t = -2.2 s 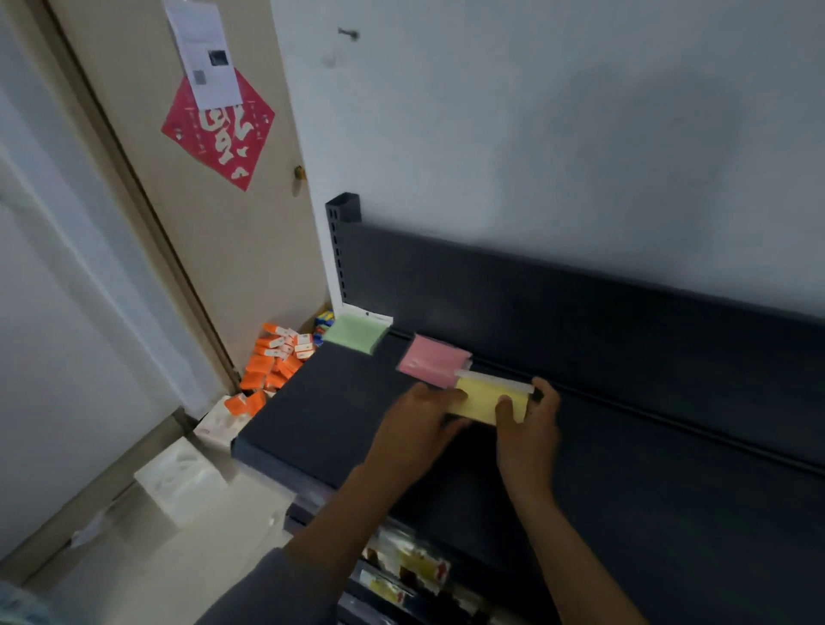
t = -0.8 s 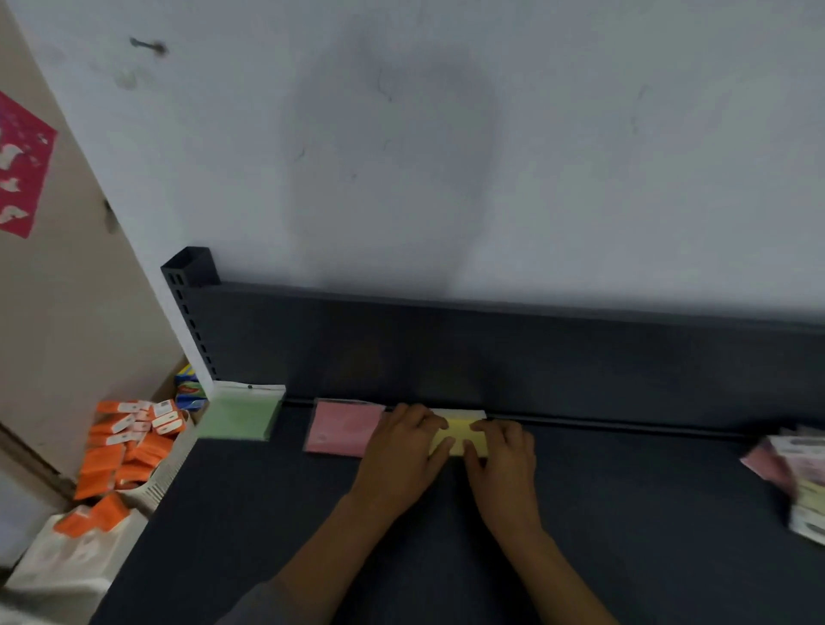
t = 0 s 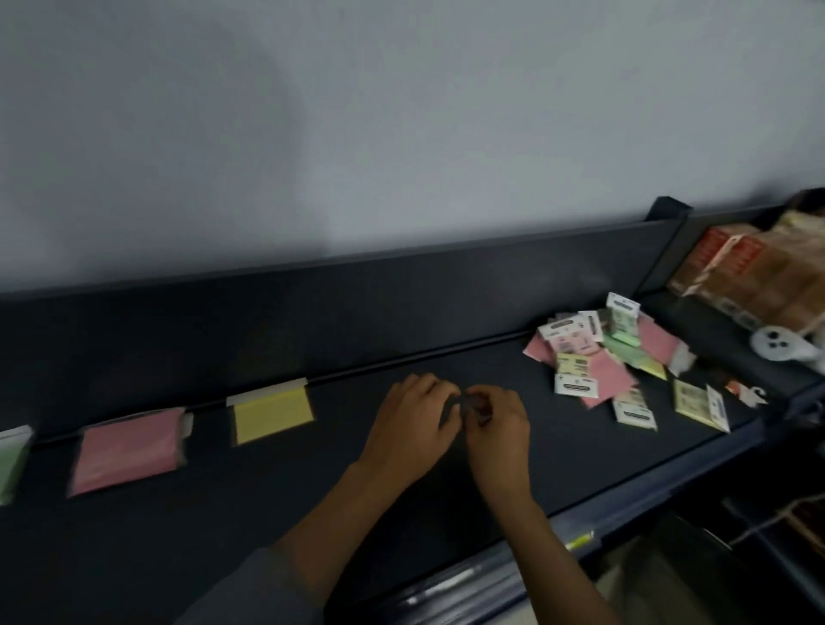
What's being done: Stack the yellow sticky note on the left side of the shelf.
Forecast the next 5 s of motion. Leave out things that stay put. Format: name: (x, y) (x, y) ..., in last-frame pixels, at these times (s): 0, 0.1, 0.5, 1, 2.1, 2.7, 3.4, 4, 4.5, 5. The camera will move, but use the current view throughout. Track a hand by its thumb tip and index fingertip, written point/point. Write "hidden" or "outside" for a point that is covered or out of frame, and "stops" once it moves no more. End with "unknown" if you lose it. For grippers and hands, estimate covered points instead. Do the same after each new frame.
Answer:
yellow sticky note pack with printed header: (700, 403) (700, 403) (700, 403) (700, 403) (746, 381) (693, 354) (556, 356) (344, 376) (256, 416) (259, 417)
left hand: (456, 405)/(455, 396) (495, 410)/(494, 401) (656, 420)/(648, 411) (724, 431)/(715, 419) (736, 370)/(749, 356) (676, 337)/(683, 334) (546, 355)/(538, 343) (350, 397)/(332, 359) (264, 439)/(221, 412) (264, 443)/(242, 420)
right hand: (473, 412)/(469, 393) (510, 412)/(509, 393) (653, 428)/(654, 411) (714, 422)/(734, 425) (782, 352)/(784, 345) (712, 342)/(711, 335) (570, 351)/(565, 329) (352, 390)/(346, 353) (273, 436)/(271, 399) (277, 431)/(277, 396)

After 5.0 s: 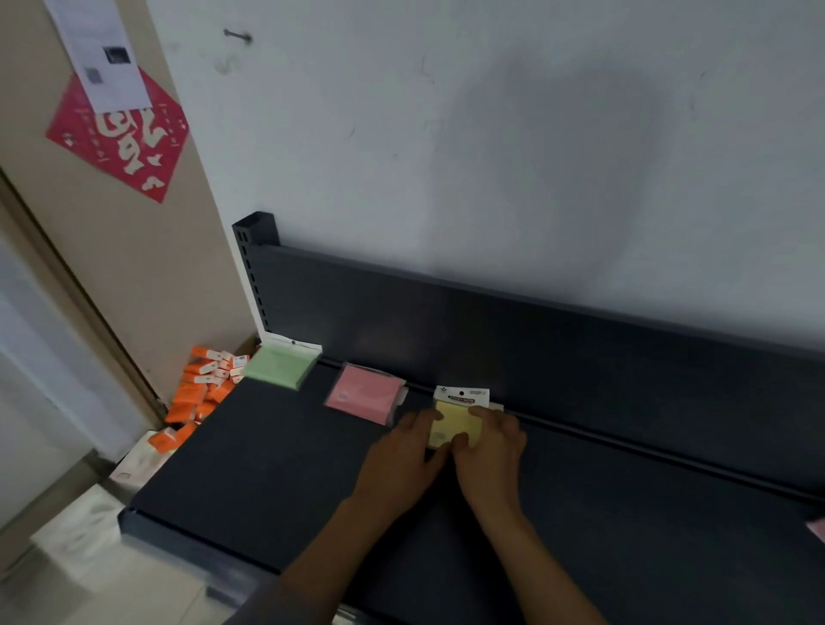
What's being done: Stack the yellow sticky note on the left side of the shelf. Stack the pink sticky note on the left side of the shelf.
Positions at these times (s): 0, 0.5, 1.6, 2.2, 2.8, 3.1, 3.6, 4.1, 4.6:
left hand: (453, 444)/(442, 414) (556, 445)/(549, 443) outside outside outside outside outside outside outside
right hand: (464, 440)/(474, 409) (570, 437)/(563, 415) outside outside outside outside outside outside outside

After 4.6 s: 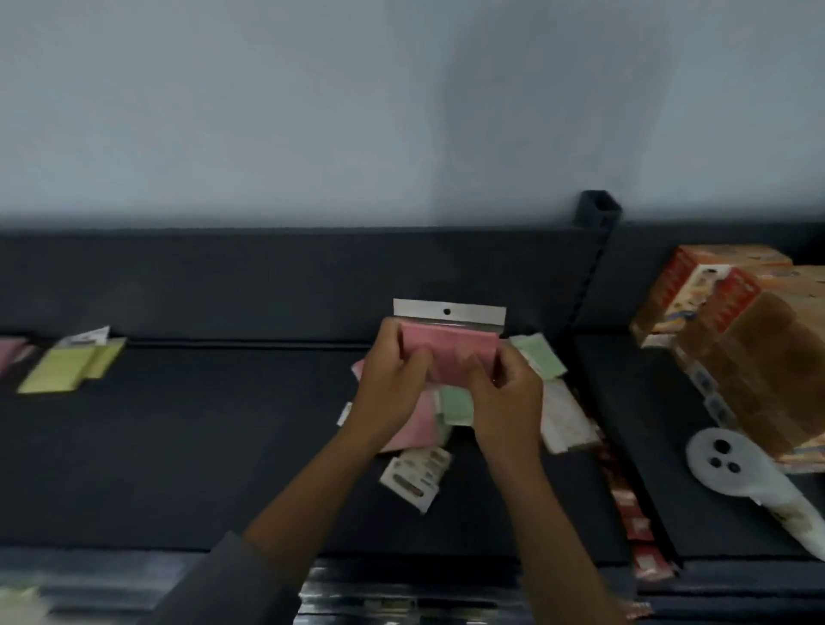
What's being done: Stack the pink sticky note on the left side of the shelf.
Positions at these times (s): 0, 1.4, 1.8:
pink sticky note pack: (447, 348) outside outside
left hand: (422, 354)/(426, 338) outside outside
right hand: (467, 352)/(464, 349) outside outside

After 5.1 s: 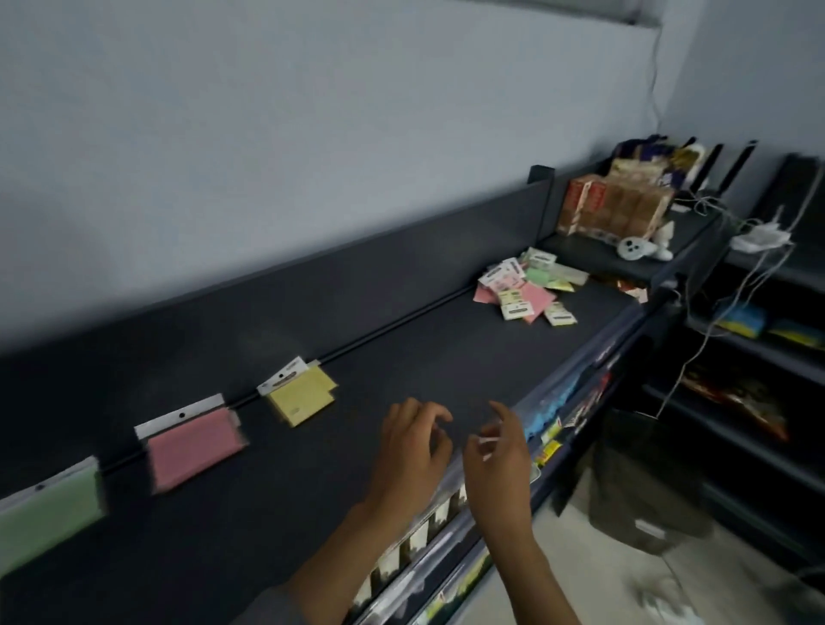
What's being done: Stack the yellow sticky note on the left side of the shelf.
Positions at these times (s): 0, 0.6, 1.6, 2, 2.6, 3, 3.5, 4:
yellow sticky note pack: (569, 273) (569, 273) (569, 273) (569, 273) (567, 267) (575, 261) (586, 253) (591, 253)
left hand: (440, 436)/(447, 424) (535, 375)/(532, 366) (609, 286)/(608, 276) (594, 285)/(592, 275) (580, 258)/(580, 259) (582, 247)/(586, 249) (592, 236)/(577, 234) (600, 238)/(587, 223)
right hand: (475, 437)/(490, 401) (565, 393)/(568, 368) (622, 289)/(621, 280) (604, 283)/(600, 278) (573, 284)/(564, 268) (584, 266)/(580, 268) (610, 240)/(609, 228) (610, 225)/(606, 224)

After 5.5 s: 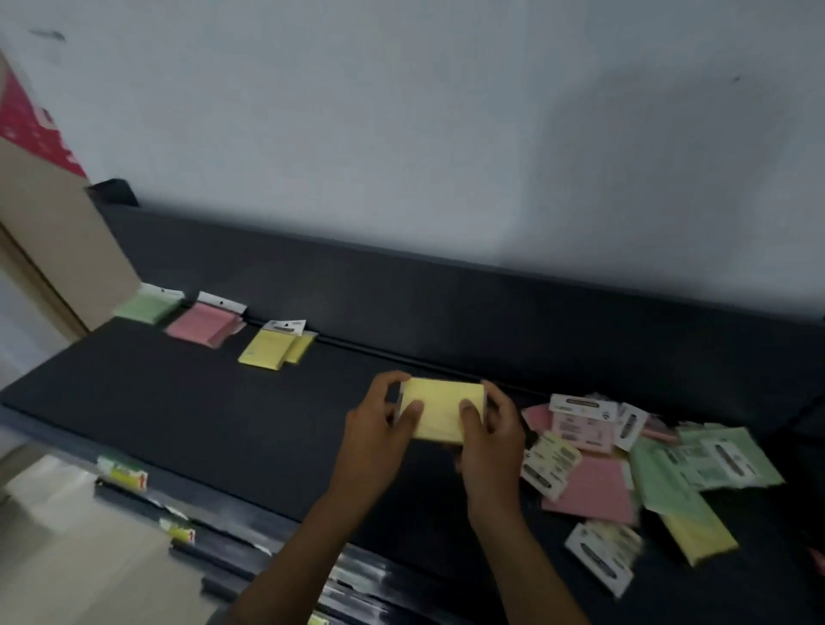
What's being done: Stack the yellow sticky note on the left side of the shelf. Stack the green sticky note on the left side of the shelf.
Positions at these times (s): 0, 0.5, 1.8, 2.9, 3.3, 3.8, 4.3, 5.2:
yellow sticky note pack: (442, 410) (221, 413) (242, 346) (266, 349) stops
left hand: (420, 400)/(411, 380) (177, 410)/(163, 391) (193, 321)/(204, 318) (227, 341)/(231, 334) (194, 366)/(167, 374) (249, 395)/(215, 394) (430, 514)/(417, 509) (665, 558)/(681, 553)
right hand: (467, 401)/(479, 381) (237, 406)/(255, 375) (253, 347)/(267, 329) (280, 364)/(299, 341) (270, 387)/(283, 361) (305, 431)/(319, 403) (451, 545)/(488, 539) (669, 614)/(691, 597)

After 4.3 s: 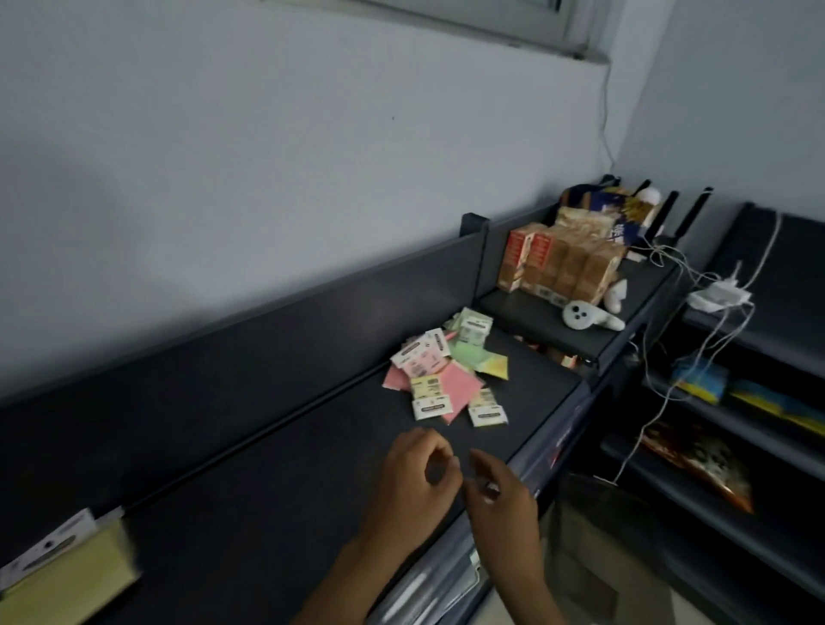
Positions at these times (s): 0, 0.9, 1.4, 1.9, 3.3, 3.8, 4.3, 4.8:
green sticky note pack: (473, 327) (473, 327) (478, 333) (482, 335) (468, 351) (398, 409) (225, 614) outside
left hand: (453, 463)/(449, 468) (510, 380)/(515, 370) (485, 333)/(480, 321) (496, 329)/(484, 315) (472, 331)/(466, 325) (399, 393)/(383, 383) outside/(160, 620) unknown
right hand: (465, 474)/(472, 448) (533, 397)/(529, 384) (495, 333)/(483, 320) (502, 332)/(491, 314) (495, 325)/(487, 320) (421, 378)/(410, 373) (246, 564)/(228, 557) outside

